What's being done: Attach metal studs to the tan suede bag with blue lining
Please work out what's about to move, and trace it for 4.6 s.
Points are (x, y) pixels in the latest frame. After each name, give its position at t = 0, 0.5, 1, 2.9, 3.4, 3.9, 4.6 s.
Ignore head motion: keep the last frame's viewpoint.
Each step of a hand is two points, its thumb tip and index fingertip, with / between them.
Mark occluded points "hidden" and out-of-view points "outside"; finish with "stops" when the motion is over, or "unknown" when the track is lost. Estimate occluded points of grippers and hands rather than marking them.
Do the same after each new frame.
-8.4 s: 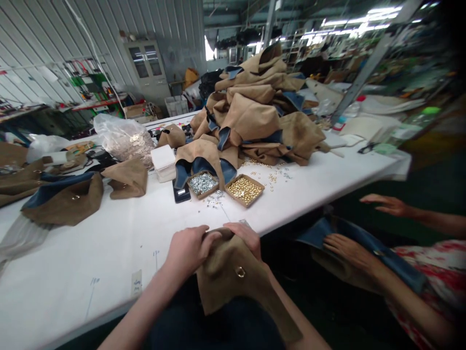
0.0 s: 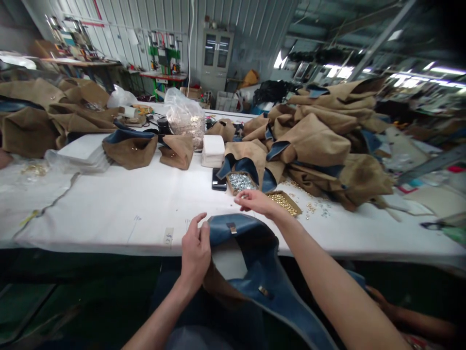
tan suede bag with blue lining: (246, 262) (242, 256) (243, 258) (237, 259) (237, 266) (233, 257) (230, 256)
left hand: (207, 221)/(207, 215) (203, 219)/(208, 219) (203, 220)/(207, 220) (204, 224)/(216, 195) (210, 234)/(217, 224) (203, 219)/(210, 219) (206, 218)/(208, 216)
right hand: (235, 199)/(238, 202) (246, 186)/(245, 185) (242, 183)/(242, 184) (227, 236)/(224, 238) (226, 235)/(218, 234) (227, 233)/(223, 236) (212, 225)/(208, 225)

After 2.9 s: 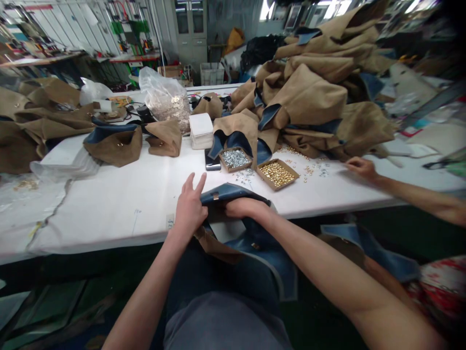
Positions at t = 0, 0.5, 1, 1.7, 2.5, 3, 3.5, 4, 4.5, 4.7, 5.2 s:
tan suede bag with blue lining: (237, 231) (239, 237) (233, 230) (230, 229) (227, 232) (228, 238) (225, 239) (225, 234) stops
left hand: (200, 205)/(206, 175) (208, 214)/(214, 203) (199, 201)/(207, 200) (203, 200)/(205, 197) (200, 203)/(202, 202) (207, 201)/(200, 207) (203, 187)/(201, 197) (201, 196)/(203, 196) (201, 201)/(202, 206) (197, 199)/(198, 203) (188, 200)/(197, 206)
right hand: (226, 213)/(224, 215) (225, 212)/(218, 212) (226, 209)/(221, 213) (209, 204)/(206, 206) (206, 208)/(203, 209) (211, 200)/(211, 201) (204, 191)/(205, 192) (202, 193)/(192, 195) (201, 195)/(201, 198) (202, 197)/(200, 201) (207, 198)/(202, 202)

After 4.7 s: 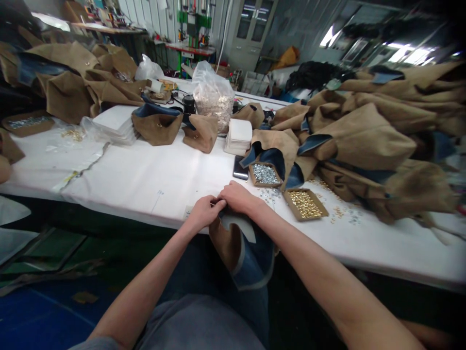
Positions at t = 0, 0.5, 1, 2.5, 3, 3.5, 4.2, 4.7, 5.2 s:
tan suede bag with blue lining: (242, 245) (244, 247) (252, 249) (305, 268) (259, 265) (258, 261) (257, 260) (257, 260) (261, 254)
left hand: (225, 201)/(222, 205) (216, 199)/(220, 207) (232, 211)/(235, 218) (295, 243)/(307, 229) (258, 222)/(260, 214) (248, 218)/(258, 218) (247, 219)/(254, 222) (248, 224)/(253, 221) (263, 221)/(266, 225)
right hand: (226, 200)/(223, 203) (232, 203)/(227, 205) (246, 197)/(240, 201) (318, 237)/(307, 223) (273, 213)/(267, 212) (275, 219)/(267, 214) (273, 221)/(264, 216) (275, 232)/(267, 219) (282, 253)/(280, 245)

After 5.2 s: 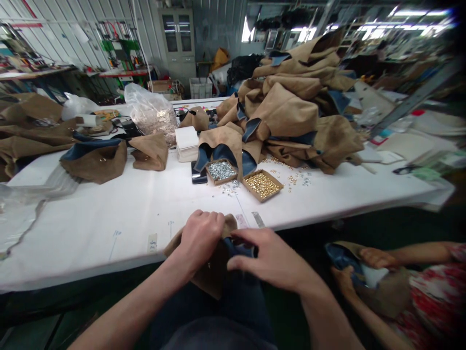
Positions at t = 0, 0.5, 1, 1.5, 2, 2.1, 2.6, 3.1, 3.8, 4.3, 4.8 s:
tan suede bag with blue lining: (218, 261) (240, 261) (245, 268) (246, 274) (249, 287) (253, 287) (247, 292) (242, 290) (240, 294) (243, 292) (242, 289)
left hand: (214, 224)/(217, 227) (229, 242)/(235, 242) (231, 242)/(236, 239) (234, 245)/(238, 247) (241, 254)/(243, 261) (241, 259)/(243, 262) (239, 265)/(240, 264) (237, 263)/(236, 262) stops
right hand: (232, 252)/(232, 243) (265, 188)/(267, 190) (269, 183)/(267, 183) (247, 195)/(245, 196) (243, 234)/(241, 237) (244, 241)/(242, 244) (248, 247)/(243, 253) (245, 248)/(239, 255) (238, 249)/(247, 264) (244, 253)/(239, 259) (244, 249)/(239, 257)

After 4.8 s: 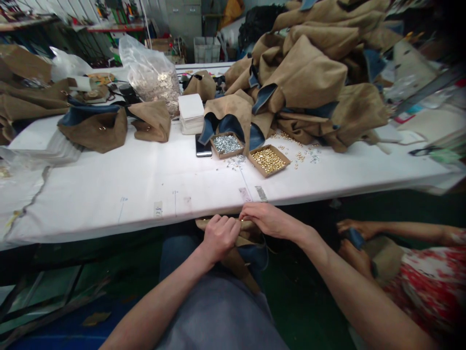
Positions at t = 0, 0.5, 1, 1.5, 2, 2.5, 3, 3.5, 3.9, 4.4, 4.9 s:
tan suede bag with blue lining: (242, 249) (235, 243) (229, 246) (231, 250) (232, 240) (235, 241) (227, 234) (230, 227) (227, 222) stops
left hand: (238, 227)/(237, 229) (232, 222)/(233, 222) (228, 223)/(235, 221) (231, 230)/(235, 224) (232, 233)/(223, 204) (212, 258)/(209, 221) (200, 237)/(208, 232) (200, 216)/(204, 221) (191, 211)/(198, 212) (186, 209)/(194, 205) (188, 213)/(196, 212)
right hand: (247, 216)/(241, 223) (242, 254)/(231, 210) (243, 230)/(231, 211) (246, 218)/(237, 223) (259, 220)/(247, 214) (266, 211)/(251, 200) (259, 210)/(249, 205) unknown

